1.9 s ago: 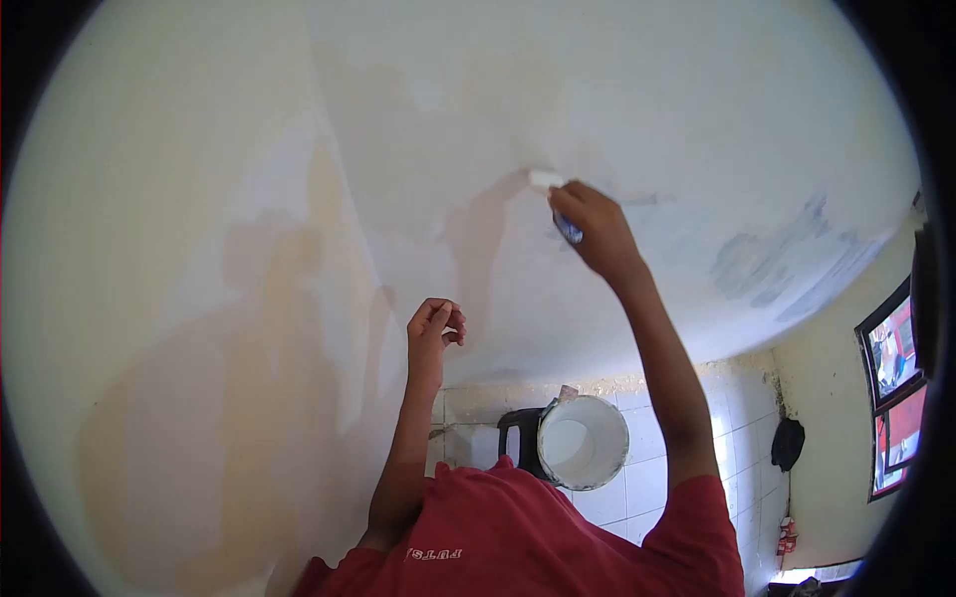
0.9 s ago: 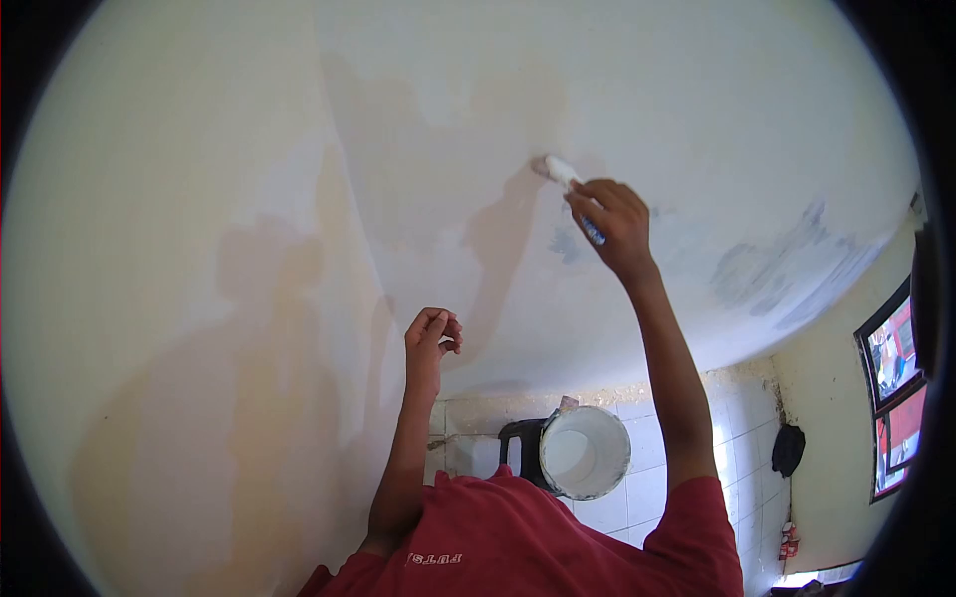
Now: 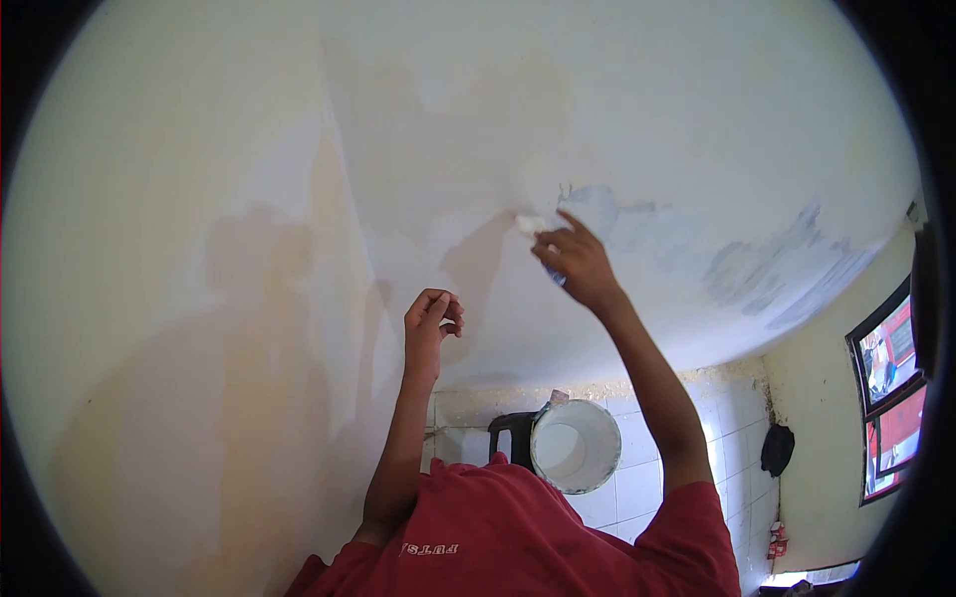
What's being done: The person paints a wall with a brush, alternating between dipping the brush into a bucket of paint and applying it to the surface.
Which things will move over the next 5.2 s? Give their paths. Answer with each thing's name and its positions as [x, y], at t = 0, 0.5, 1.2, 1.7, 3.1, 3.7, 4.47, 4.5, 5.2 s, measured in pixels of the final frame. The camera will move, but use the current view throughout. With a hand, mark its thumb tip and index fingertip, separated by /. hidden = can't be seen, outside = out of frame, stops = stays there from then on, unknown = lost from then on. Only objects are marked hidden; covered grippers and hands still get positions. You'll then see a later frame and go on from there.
white paintbrush with blue patterned handle: [539, 236] [526, 184] [556, 172] [507, 243] [480, 209] [484, 225] [508, 405] stops
right hand: [548, 256]/[541, 252] [532, 218]/[527, 210] [556, 201]/[552, 191] [516, 265]/[513, 257] [485, 223]/[485, 217] [490, 244]/[488, 235] [508, 406]/[509, 404] stops

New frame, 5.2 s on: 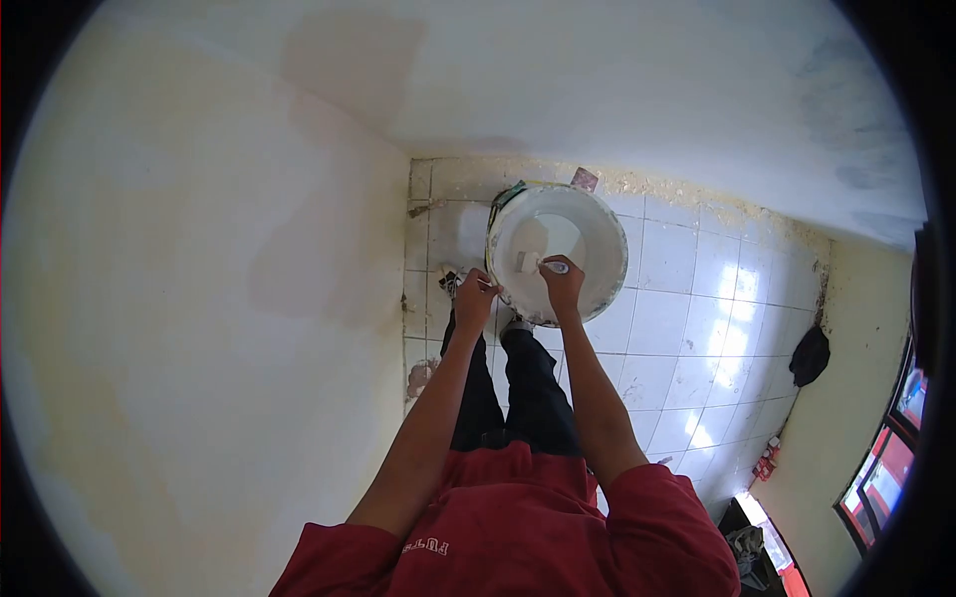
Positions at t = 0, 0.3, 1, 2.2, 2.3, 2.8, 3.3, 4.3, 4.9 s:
white paintbrush with blue patterned handle: [541, 264] [544, 266] [552, 271] outside outside hidden hidden outside hidden
left hand: [500, 288]/[486, 281] [502, 288]/[488, 282] [503, 288]/[489, 282] [405, 106]/[417, 112] [389, 75]/[400, 82] outside/[386, 6] outside/[383, 1] outside outside
right hand: [539, 265]/[542, 261] [545, 264]/[551, 264] [558, 265]/[559, 267] [469, 6]/outside outside unknown

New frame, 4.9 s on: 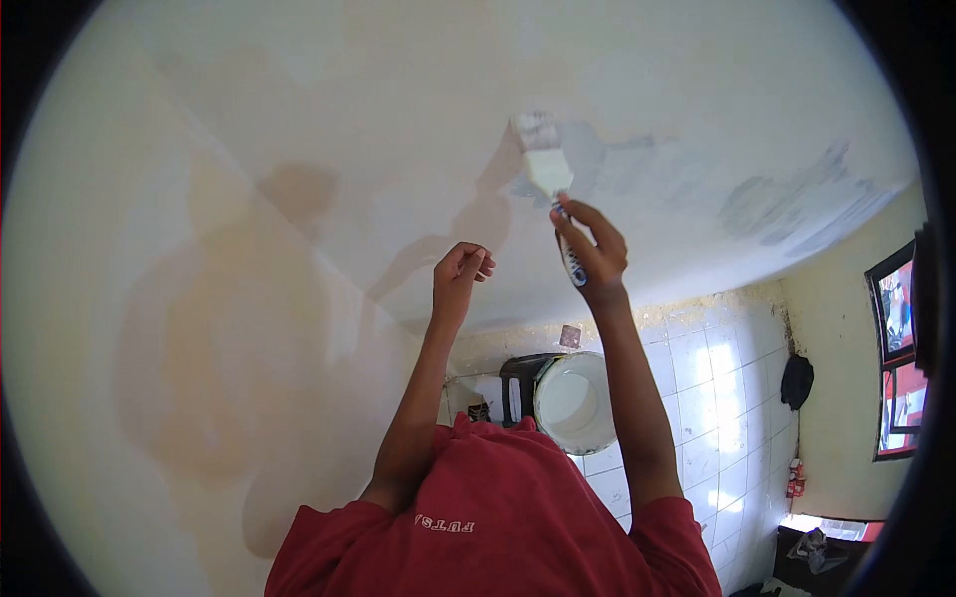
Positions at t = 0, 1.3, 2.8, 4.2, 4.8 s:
white paintbrush with blue patterned handle: [553, 182] [524, 227] [543, 258] [577, 144] [544, 228]
right hand: [559, 228]/[556, 211] [529, 267]/[525, 248] [555, 290]/[544, 275] [579, 192]/[572, 177] [555, 257]/[542, 242]

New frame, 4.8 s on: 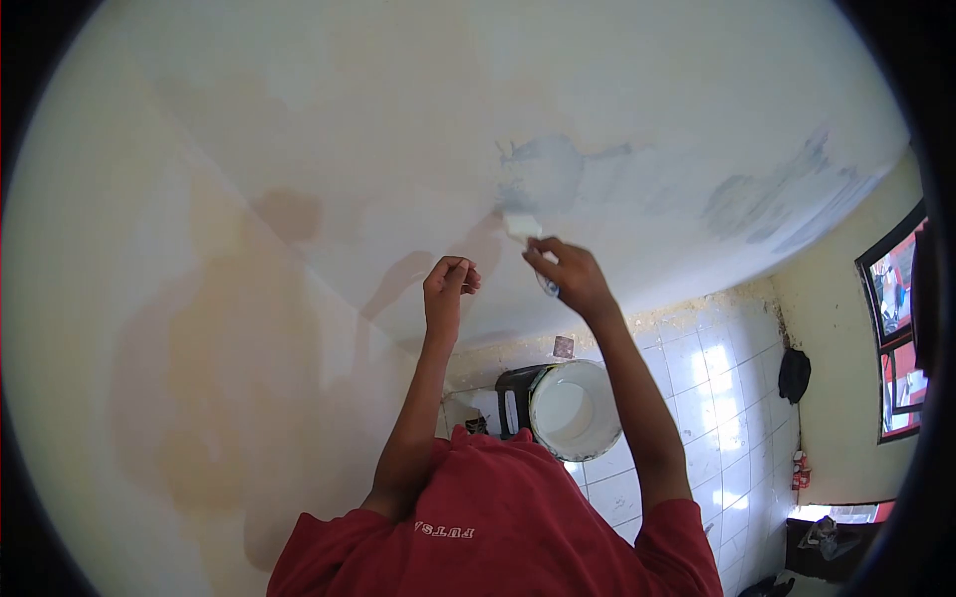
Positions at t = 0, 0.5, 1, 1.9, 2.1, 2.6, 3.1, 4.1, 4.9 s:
white paintbrush with blue patterned handle: [530, 239] [544, 188] [524, 242] [529, 285] [574, 296] [654, 363] [644, 420] [643, 193] [621, 208]
right hand: [542, 266]/[528, 252] [552, 228]/[548, 212] [535, 274]/[523, 257] [536, 312]/[535, 301] [581, 311]/[585, 305] [664, 366]/[666, 362] [650, 419]/[651, 417] [647, 209]/[654, 206] [621, 229]/[635, 225]

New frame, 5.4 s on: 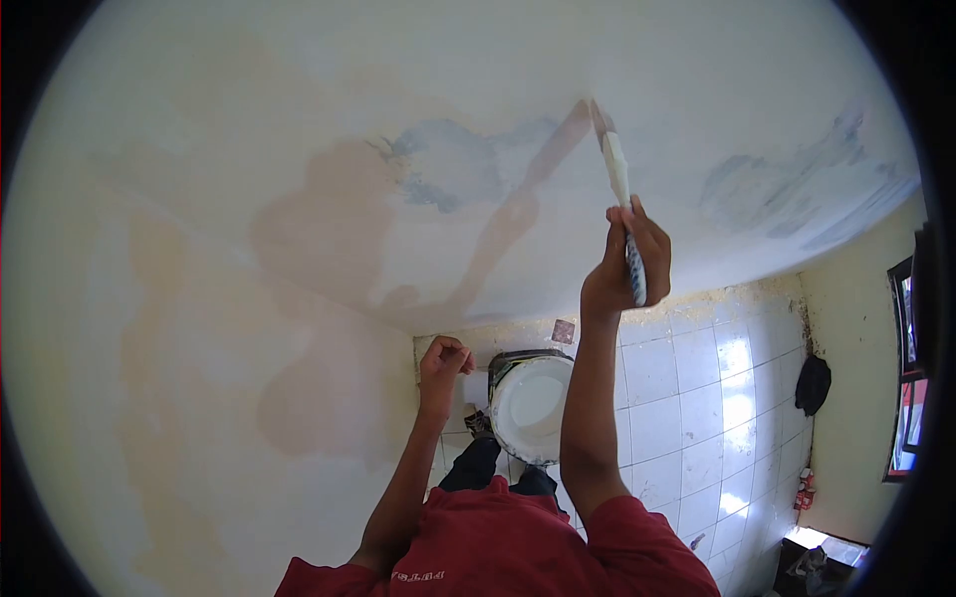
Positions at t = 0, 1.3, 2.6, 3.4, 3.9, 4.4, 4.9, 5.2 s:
white paintbrush with blue patterned handle: [620, 182] [641, 168] [582, 170] [525, 191] [530, 186] [518, 185] [610, 181] [632, 174]
left hand: [466, 349]/[462, 349] [477, 343]/[473, 343] [452, 331]/[450, 331] [449, 318]/[447, 318] [442, 314]/[440, 314] [433, 314]/[431, 315] [436, 308]/[434, 309] [458, 309]/[457, 310]
right hand: [620, 207]/[629, 205] [634, 195]/[647, 188] [587, 201]/[596, 193] [536, 219]/[538, 215] [544, 215]/[552, 211] [534, 209]/[538, 203] [610, 212]/[614, 204] [626, 209]/[632, 203]

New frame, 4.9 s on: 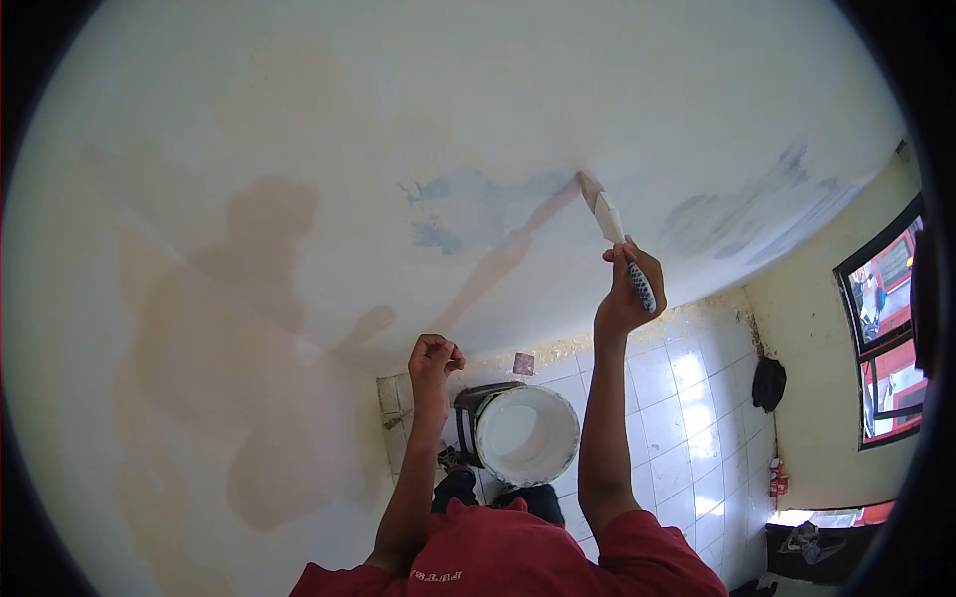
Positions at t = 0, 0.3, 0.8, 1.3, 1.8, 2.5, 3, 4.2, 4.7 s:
white paintbrush with blue patterned handle: [612, 230] [631, 224] [583, 274] [562, 274] [583, 288] [513, 441] [513, 445] [517, 456] [531, 444]
left hand: [450, 344]/[447, 345] [472, 343]/[470, 344] [523, 412]/[520, 413] unknown
right hand: [611, 254]/[617, 248] [625, 251]/[632, 247] [599, 280]/[603, 274] [568, 289]/[568, 279] [588, 309]/[594, 302] [514, 439]/[513, 439] [516, 444]/[515, 443] [522, 461]/[516, 459] [534, 448]/[535, 442]

